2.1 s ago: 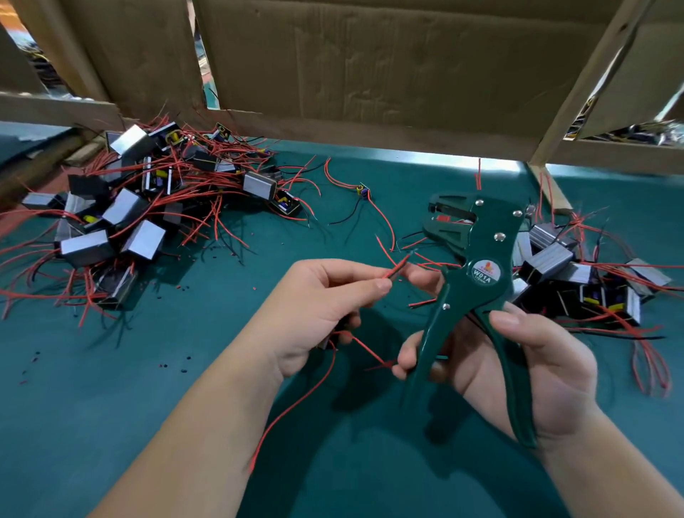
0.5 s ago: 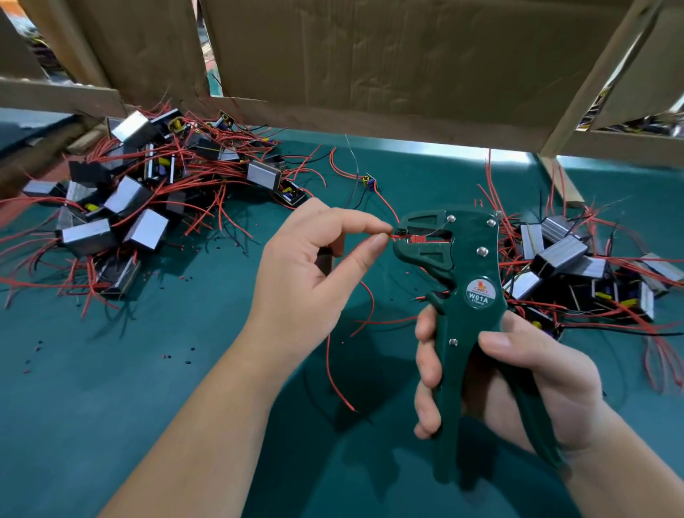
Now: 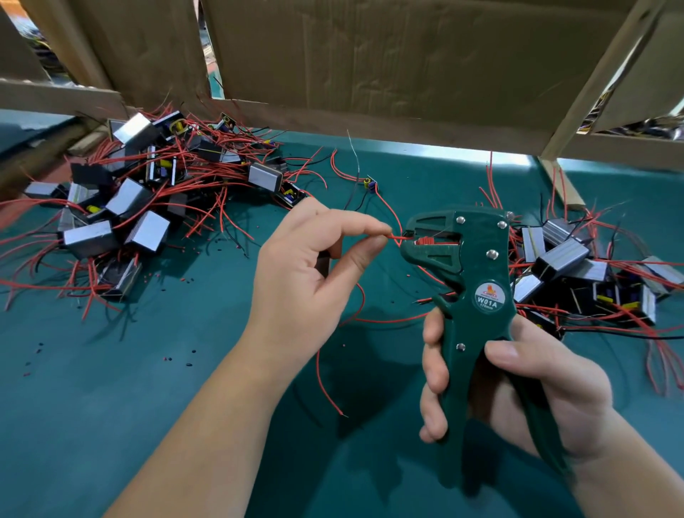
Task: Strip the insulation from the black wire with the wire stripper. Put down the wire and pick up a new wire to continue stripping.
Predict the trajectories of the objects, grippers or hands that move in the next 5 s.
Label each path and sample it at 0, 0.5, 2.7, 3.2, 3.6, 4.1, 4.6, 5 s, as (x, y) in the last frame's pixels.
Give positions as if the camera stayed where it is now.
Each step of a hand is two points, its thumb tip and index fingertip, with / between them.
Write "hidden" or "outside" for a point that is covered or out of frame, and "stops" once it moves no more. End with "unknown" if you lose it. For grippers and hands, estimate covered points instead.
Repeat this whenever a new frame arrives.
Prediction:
green wire stripper: hidden (481, 311) hidden (477, 331) (470, 322) (445, 314) (522, 273) (506, 281)
small module with red and black wires: (323, 264) (324, 264) hidden (312, 268) (319, 270) (356, 290) hidden hidden

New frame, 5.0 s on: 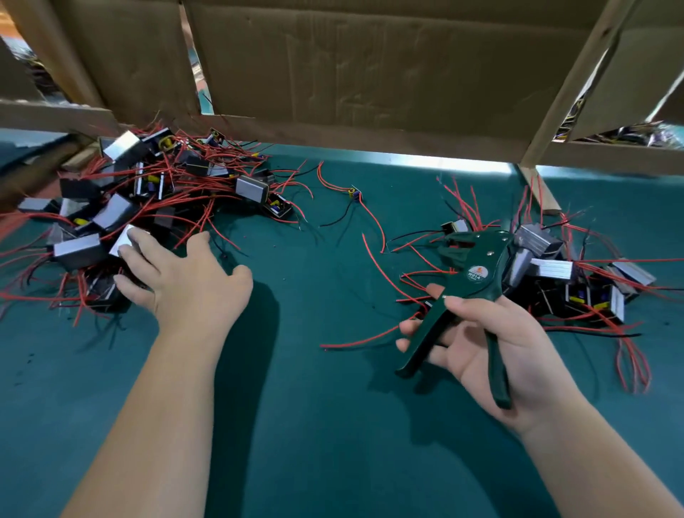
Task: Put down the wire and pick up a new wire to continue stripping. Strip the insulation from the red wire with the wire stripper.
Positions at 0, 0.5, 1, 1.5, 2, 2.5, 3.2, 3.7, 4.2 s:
green wire stripper: (473, 285) (489, 276) (419, 308) (474, 284) (459, 288) (440, 299) (437, 319) stops
small module with red and black wires: hidden hidden (328, 306) (340, 324) (342, 293) (318, 308) (307, 276) stops
left hand: (233, 269)/(201, 237) (259, 249)/(232, 211) (254, 207)/(280, 281) (358, 282)/(308, 307) (345, 249)/(353, 242) (350, 245)/(352, 258) (359, 253)/(361, 259) (356, 251)/(361, 254) (354, 249)/(359, 252)
right hand: (441, 307)/(437, 280) (487, 311)/(428, 245) (418, 337)/(370, 295) (451, 293)/(429, 285) (442, 309)/(406, 285) (437, 347)/(383, 302) (418, 355)/(387, 331) (438, 308)/(387, 333) (434, 320)/(389, 334)

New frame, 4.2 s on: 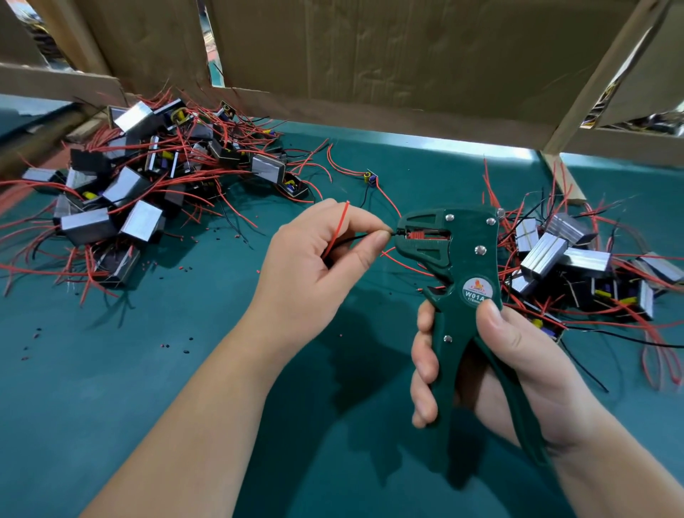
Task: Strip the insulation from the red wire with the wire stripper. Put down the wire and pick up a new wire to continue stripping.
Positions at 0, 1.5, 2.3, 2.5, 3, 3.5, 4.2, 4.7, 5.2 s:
green wire stripper: (471, 307) (459, 282) (459, 275) (458, 280) (450, 287) (453, 297) (455, 299) (471, 286) (469, 280)
small module with red and black wires: (330, 260) (340, 276) (337, 283) (337, 282) (338, 285) (331, 264) (333, 272) (345, 234) (370, 249)
left hand: (379, 231)/(387, 233) (364, 226)/(367, 230) (366, 235)/(343, 227) (370, 233)/(347, 234) (364, 247)/(370, 236) (375, 227)/(382, 228) (368, 225)/(377, 231) (375, 256)/(383, 215) (356, 274)/(369, 239)
right hand: (473, 308)/(417, 322) (467, 330)/(400, 276) (495, 270)/(395, 282) (488, 268)/(391, 286) (471, 266)/(387, 306) (468, 294)/(395, 335) (468, 298)/(392, 338) (461, 274)/(433, 332) (462, 297)/(405, 303)

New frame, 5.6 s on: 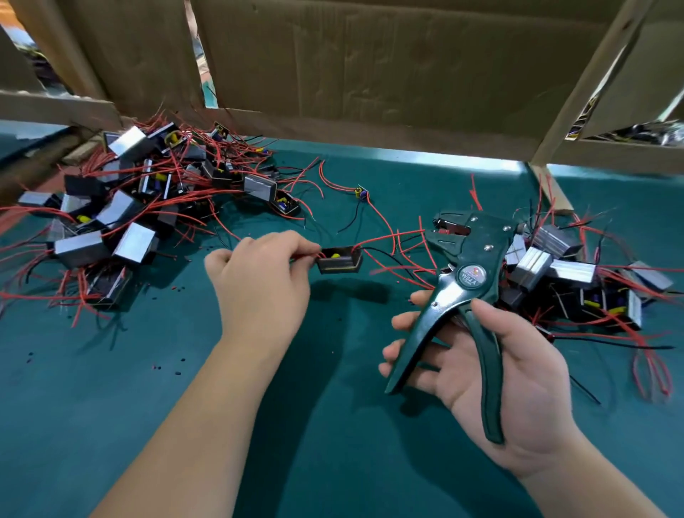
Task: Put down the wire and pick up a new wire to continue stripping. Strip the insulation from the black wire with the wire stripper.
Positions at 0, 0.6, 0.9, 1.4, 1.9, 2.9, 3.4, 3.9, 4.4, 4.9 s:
green wire stripper: (466, 292) (457, 291) (466, 287) (463, 290) (439, 304) (449, 294) (445, 297) (449, 294) (456, 286) (519, 268)
small module with red and black wires: (340, 260) (313, 246) (321, 249) (347, 270) (367, 290) (341, 292) (315, 274) (395, 273) (408, 259) hidden
left hand: (304, 251)/(314, 249) (274, 237)/(283, 236) (284, 239)/(290, 240) (321, 258)/(329, 253) (371, 263)/(381, 261) (369, 247)/(374, 260) (296, 212)/(315, 227) (378, 297)/(361, 333) (424, 326)/(382, 339) (245, 251)/(217, 222)
right hand: (475, 310)/(402, 300) (481, 314)/(395, 302) (484, 307)/(401, 298) (481, 327)/(395, 302) (457, 340)/(372, 320) (463, 354)/(397, 310) (473, 327)/(378, 303) (471, 322)/(372, 289) (461, 326)/(385, 276) (478, 306)/(475, 272)

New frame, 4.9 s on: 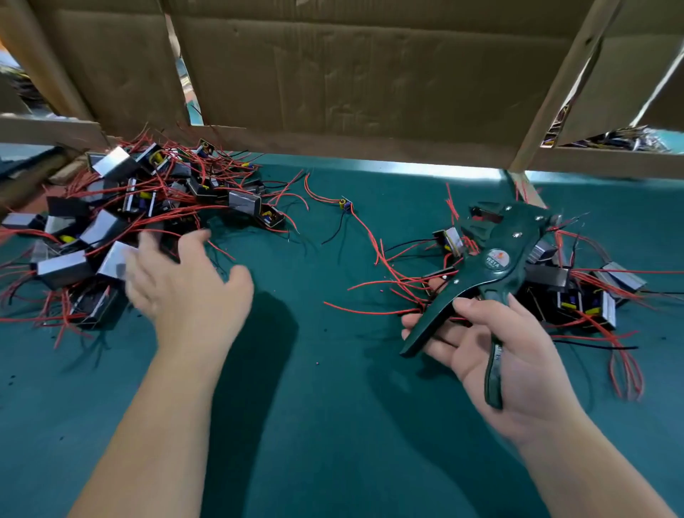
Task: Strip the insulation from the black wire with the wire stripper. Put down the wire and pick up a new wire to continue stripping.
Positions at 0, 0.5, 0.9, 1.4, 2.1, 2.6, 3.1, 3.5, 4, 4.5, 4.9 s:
green wire stripper: (491, 274) (484, 280) (454, 284) (472, 288) (498, 283) (435, 290) (446, 283) (435, 286) (437, 284) (434, 290) (432, 287)
small module with red and black wires: hidden hidden (191, 246) (322, 311) (314, 298) (317, 293) (348, 325) (344, 322) (357, 323) (356, 344) (346, 328)
left hand: (229, 266)/(202, 238) (180, 276)/(168, 255) (199, 243)/(183, 208) (287, 269)/(300, 223) (307, 271)/(309, 221) (308, 282)/(307, 200) (343, 317)/(361, 232) (332, 262)/(336, 216) (308, 262)/(341, 247) (370, 271)/(359, 287) (368, 289)/(367, 293)
right hand: (452, 313)/(452, 279) (464, 308)/(455, 274) (463, 316)/(406, 286) (455, 301)/(437, 294) (484, 290)/(459, 282) (462, 319)/(385, 291) (464, 321)/(384, 274) (440, 326)/(373, 275) (444, 316)/(381, 274) (456, 315)/(367, 287) (455, 309)/(377, 281)

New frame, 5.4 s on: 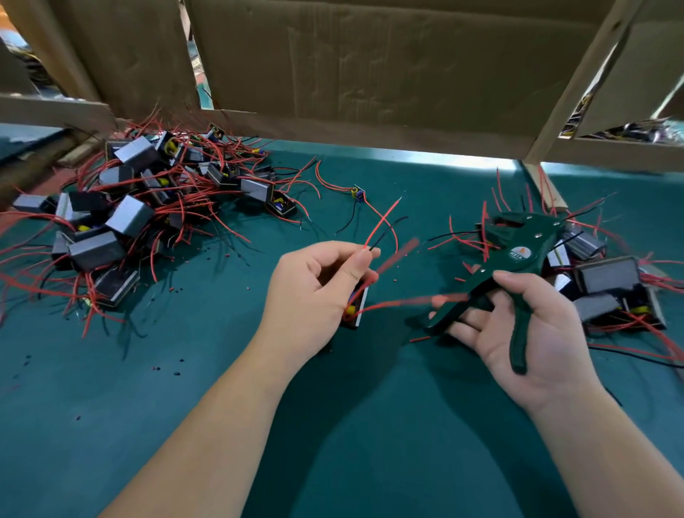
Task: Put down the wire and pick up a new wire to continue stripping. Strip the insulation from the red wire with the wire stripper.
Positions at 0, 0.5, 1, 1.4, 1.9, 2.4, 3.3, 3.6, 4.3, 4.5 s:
green wire stripper: (513, 266) (465, 273) (489, 269) (478, 277) (443, 290) (440, 308) (446, 297) (443, 296) (434, 313) (433, 313)
small module with red and black wires: (353, 307) (329, 319) (347, 339) (339, 329) (316, 330) (308, 325) (322, 329) (301, 313) (303, 322) (305, 324)
left hand: (365, 250)/(378, 251) (365, 240)/(378, 256) (391, 280)/(393, 290) (368, 254)/(369, 268) (374, 251)/(383, 251) (358, 250)/(362, 253) (355, 261)/(351, 270) (344, 237)/(350, 249) (357, 248)/(367, 248) (360, 252)/(363, 249)
right hand: (482, 276)/(463, 268) (484, 306)/(414, 265) (502, 302)/(415, 262) (481, 306)/(399, 265) (454, 320)/(384, 300) (442, 350)/(388, 339) (428, 316)/(397, 328) (458, 320)/(391, 308) (421, 350)/(375, 342) (422, 354)/(379, 344)

